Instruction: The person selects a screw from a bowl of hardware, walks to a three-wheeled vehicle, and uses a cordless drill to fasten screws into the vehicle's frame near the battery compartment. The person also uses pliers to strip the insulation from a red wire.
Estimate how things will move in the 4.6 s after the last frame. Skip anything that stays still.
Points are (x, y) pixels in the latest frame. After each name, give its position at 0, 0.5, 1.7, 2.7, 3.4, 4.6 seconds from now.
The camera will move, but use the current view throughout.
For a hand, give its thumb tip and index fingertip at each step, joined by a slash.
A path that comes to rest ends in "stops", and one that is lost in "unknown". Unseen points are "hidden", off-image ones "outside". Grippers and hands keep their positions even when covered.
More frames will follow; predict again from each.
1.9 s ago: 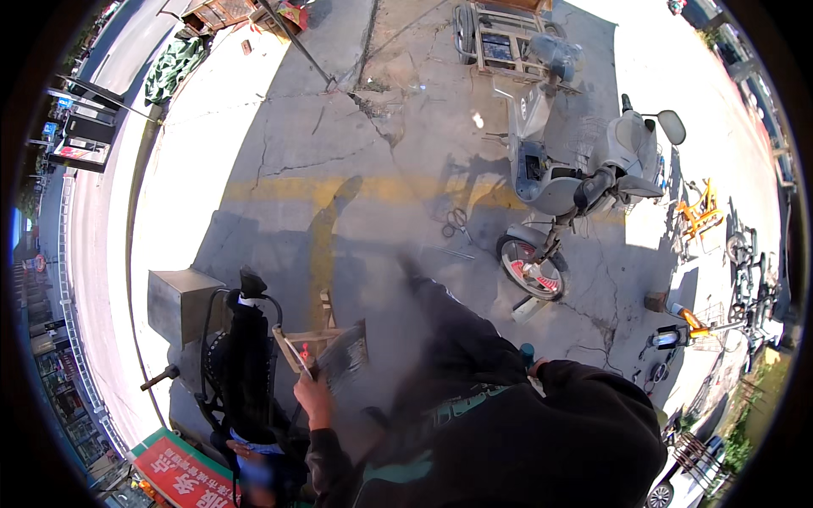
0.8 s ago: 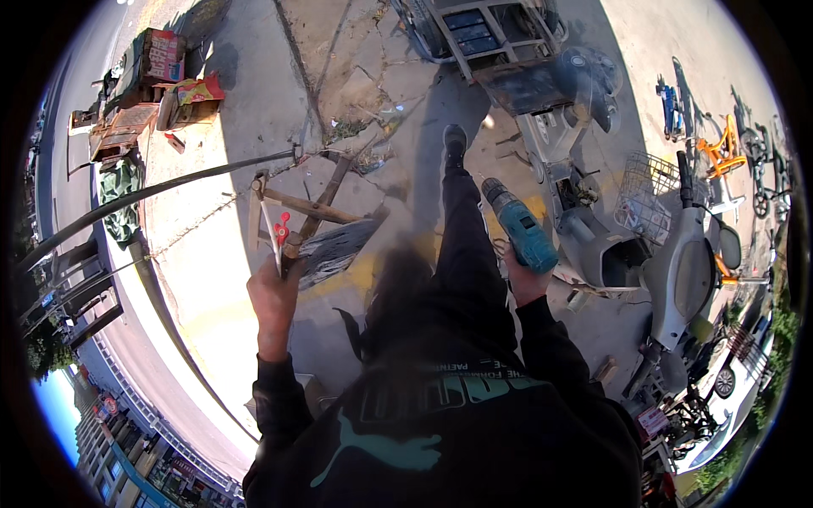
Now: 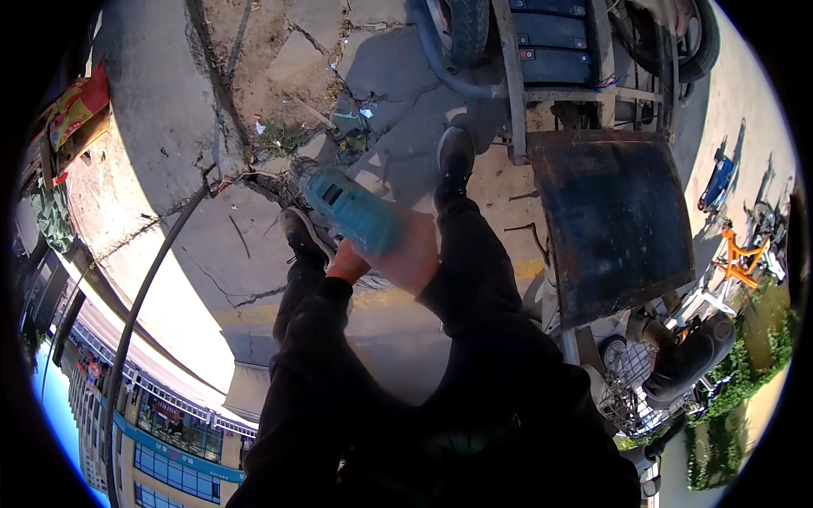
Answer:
teal cordless drill: (349, 210) (233, 200) (495, 209) (626, 240) (600, 300) (538, 333)
wooden folding stool: (311, 216) (418, 240) hidden (407, 217) stops
bunch of short red and white wires: hidden hidden (327, 83) (419, 50) (430, 66) (430, 66)
left hand: (377, 251)/(368, 249) (422, 248)/(416, 241) (343, 77)/(347, 99) (428, 61)/(431, 76) (408, 110)/(408, 108) (401, 136)/(400, 126)
right hand: (356, 238)/(366, 217) (264, 223)/(273, 204) (601, 250)/(599, 200) (610, 268)/(617, 221) (589, 319)/(600, 272) (586, 307)/(596, 288)

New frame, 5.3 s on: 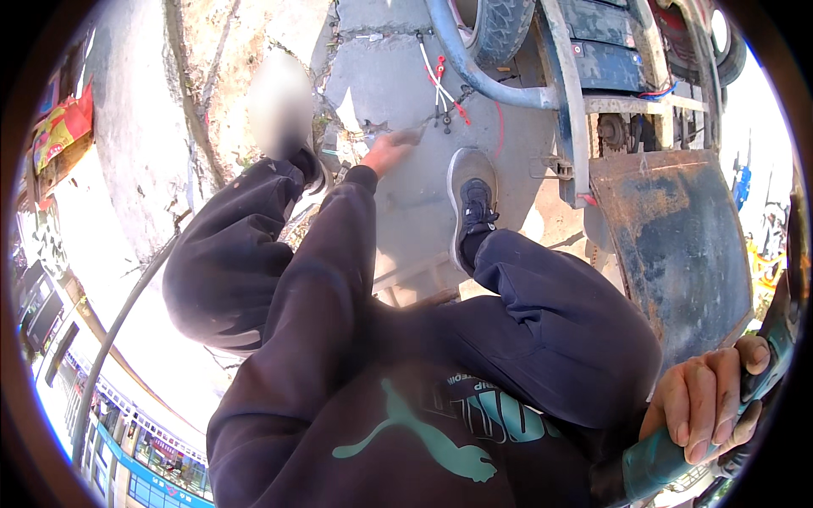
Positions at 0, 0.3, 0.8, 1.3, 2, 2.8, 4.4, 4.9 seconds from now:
teal cordless drill: (667, 455) (673, 442) (677, 445) (704, 411) (730, 462) (691, 412) hidden hidden
left hand: (405, 141)/(410, 132) (412, 138)/(412, 135) (393, 127)/(396, 131) (321, 62)/(334, 49) unknown
right hand: (754, 404)/(760, 342) (757, 377)/(758, 315) (761, 378)/(769, 303) (744, 416)/(771, 325) (647, 503)/(683, 447) (596, 442)/(646, 405) (727, 453)/(725, 451) (731, 451)/(722, 463)

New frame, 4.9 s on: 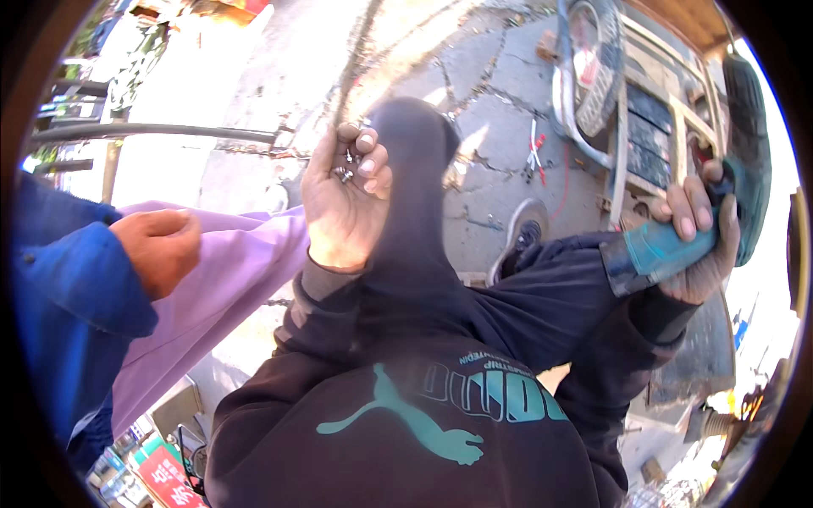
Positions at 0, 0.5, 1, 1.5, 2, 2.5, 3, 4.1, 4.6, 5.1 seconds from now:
teal cordless drill: (739, 197) (691, 262) (684, 263) (683, 267) (767, 285) (747, 344) (747, 344) (736, 337) (744, 315) (742, 194)
red battery lead wire: hidden hidden hidden hidden (677, 192) (677, 192) (678, 185) (696, 150) (681, 141) (677, 147)
small silver screw: hidden hidden hidden hidden hidden (791, 269) (787, 270) (773, 249) (782, 221) (754, 156)
left hand: (336, 128)/(358, 129) (470, 218)/(470, 221) (481, 242)/(479, 242) (480, 250)/(477, 240) (534, 175)/(531, 175) (677, 189)/(673, 183) (668, 187)/(667, 183) (711, 124)/(703, 133) (686, 103)/(682, 115) (692, 106)/(693, 112)
right hand: (734, 209)/(714, 167) (744, 228)/(729, 190) (737, 234)/(730, 194) (743, 226)/(728, 191) (759, 300)/(761, 258) (733, 332)/(732, 308) (728, 330)/(732, 307) (724, 317)/(721, 294) (735, 291)/(728, 272) (725, 173)/(724, 175)

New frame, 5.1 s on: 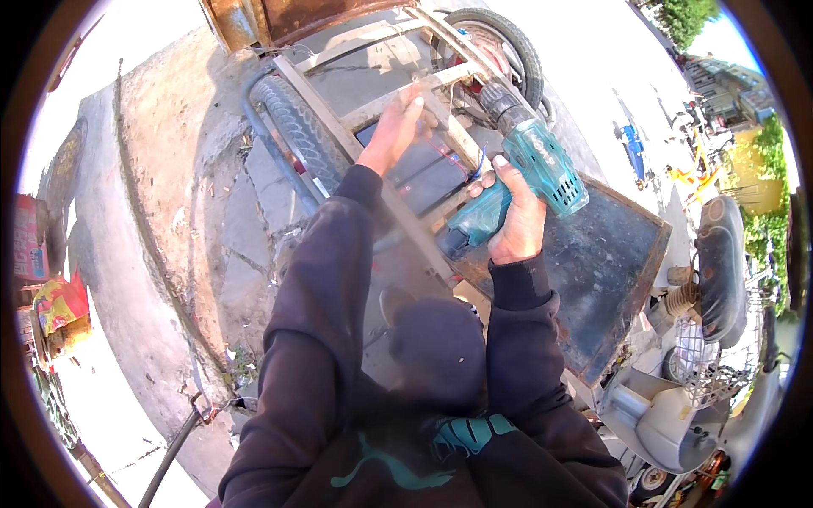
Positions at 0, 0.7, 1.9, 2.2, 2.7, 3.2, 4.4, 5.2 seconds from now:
teal cordless drill: (533, 155) (508, 100) (481, 114) (476, 115) (468, 102) (451, 89) stops
small silver screw: (520, 96) (434, 65) hidden hidden hidden hidden hidden hidden
left hand: (421, 95)/(427, 91) (421, 113)/(421, 117) (421, 132)/(421, 134) (424, 136)/(425, 138) (424, 133)/(426, 136) (424, 136)/(427, 142) (419, 141)/(426, 153) (427, 147)/(430, 154)
right hand: (499, 162)/(501, 157) (487, 110)/(486, 110) (469, 136)/(468, 131) (468, 139)/(466, 133) (461, 126)/(460, 118) (457, 112)/(461, 110) (455, 116)/(457, 114) (461, 121)/(466, 114)

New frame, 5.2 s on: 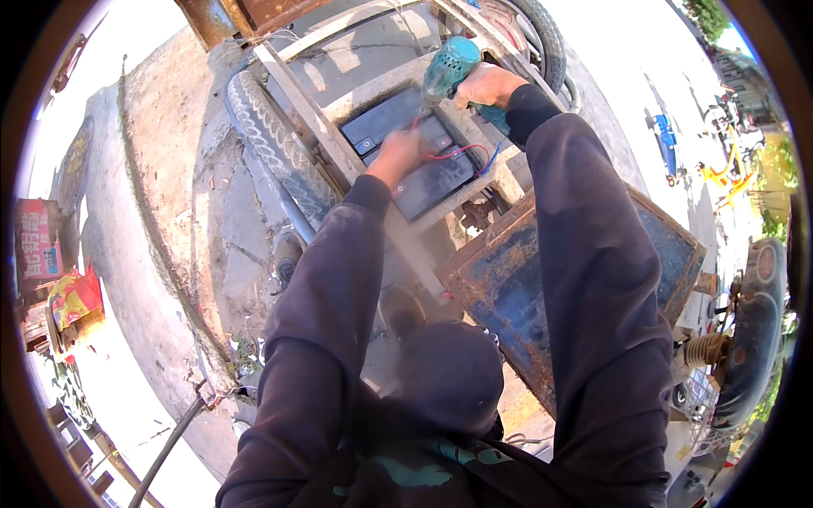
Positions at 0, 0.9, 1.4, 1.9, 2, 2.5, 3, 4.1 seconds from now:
teal cordless drill: (450, 69) (442, 69) outside (561, 45) (559, 63) (458, 426) (502, 394) (490, 408)
red battery lead wire: (445, 155) (435, 151) (397, 164) stops
left hand: (426, 136)/(430, 143) (412, 128)/(410, 137) (408, 158)/(395, 116) (431, 196)/(434, 185) (424, 202)/(430, 185) (318, 314)/(318, 301) (361, 326)/(363, 321) (235, 269)/(258, 248)
right hand: (462, 105)/(469, 96) (478, 89)/(478, 80) (491, 38)/(495, 26) (517, 32)/(509, 35) (510, 47)/(499, 51) (463, 425)/(396, 377) (530, 356)/(458, 309) (460, 449)/(411, 397)

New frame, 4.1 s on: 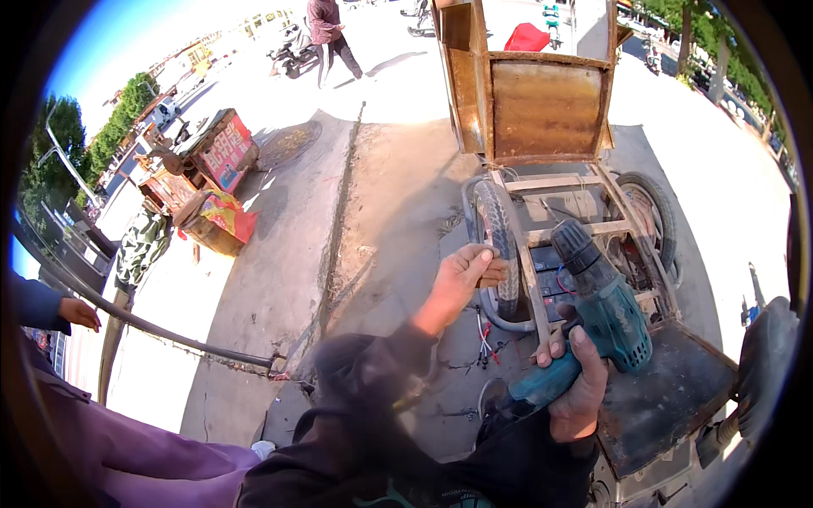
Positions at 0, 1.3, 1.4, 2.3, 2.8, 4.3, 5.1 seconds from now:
teal cordless drill: (600, 305) (597, 306) (608, 290) (643, 330) (635, 321) (619, 299) (626, 277)
blue battery lead wire: hidden hidden hidden (601, 292) (584, 302) stops
small silver screw: (506, 263) (545, 195) (579, 171) (645, 244) hidden hidden hidden
left hand: (487, 255)/(494, 259) (532, 183)/(551, 190) (562, 170)/(585, 171) (610, 299)/(604, 297) (593, 299)/(591, 305) (595, 307)/(588, 311) (593, 307)/(587, 310)
right hand: (582, 330)/(564, 309) (569, 323)/(559, 307) (601, 310)/(580, 296) (632, 321)/(626, 318) (615, 308)/(616, 313) (603, 306)/(607, 307) (612, 295)/(615, 294)

